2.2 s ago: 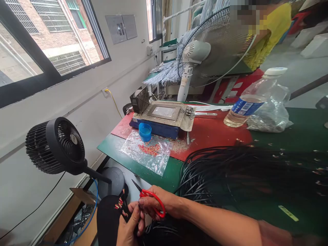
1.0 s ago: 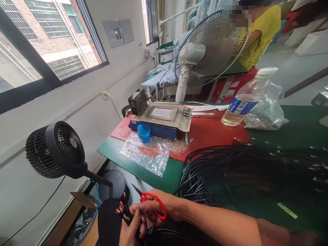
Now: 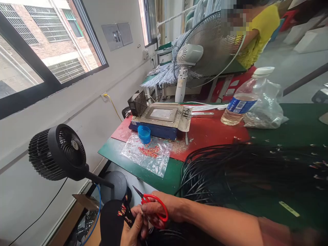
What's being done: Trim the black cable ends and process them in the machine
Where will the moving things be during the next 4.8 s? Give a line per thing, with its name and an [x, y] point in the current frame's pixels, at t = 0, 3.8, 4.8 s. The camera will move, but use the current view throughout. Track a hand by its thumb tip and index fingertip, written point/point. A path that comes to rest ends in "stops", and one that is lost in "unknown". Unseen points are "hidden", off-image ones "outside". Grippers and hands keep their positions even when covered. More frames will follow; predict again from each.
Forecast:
red-handled scissors: [148, 200] [148, 121] [153, 106]
single black cable: [142, 222] [153, 153] [163, 140]
left hand: [140, 212]/[145, 218] [123, 164]/[129, 160] [121, 120]/[123, 117]
right hand: [142, 209]/[152, 221] [148, 120]/[152, 124] [151, 105]/[156, 109]

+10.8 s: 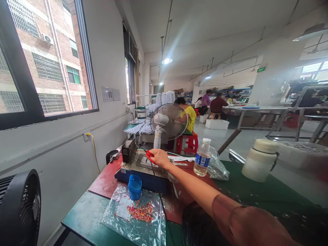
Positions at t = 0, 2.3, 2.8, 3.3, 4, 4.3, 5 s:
red-handled scissors: [149, 155] [215, 179] outside outside outside outside outside
single black cable: [159, 193] [198, 196] hidden hidden hidden hidden hidden
right hand: [147, 155]/[152, 159] [215, 180]/[216, 183] outside outside outside outside outside

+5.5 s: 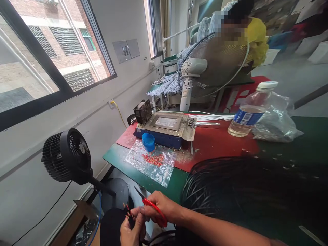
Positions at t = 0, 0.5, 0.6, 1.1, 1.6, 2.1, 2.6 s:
left hand: [142, 210]/[144, 211] [140, 210]/[145, 221] [140, 210]/[145, 221] [143, 213]/[146, 222] [140, 211]/[145, 215] stops
right hand: [142, 211]/[153, 219] [143, 211]/[153, 226] [143, 214]/[152, 227] [143, 208]/[154, 226] [143, 207]/[155, 225] [142, 205]/[152, 223] [142, 205]/[154, 222]

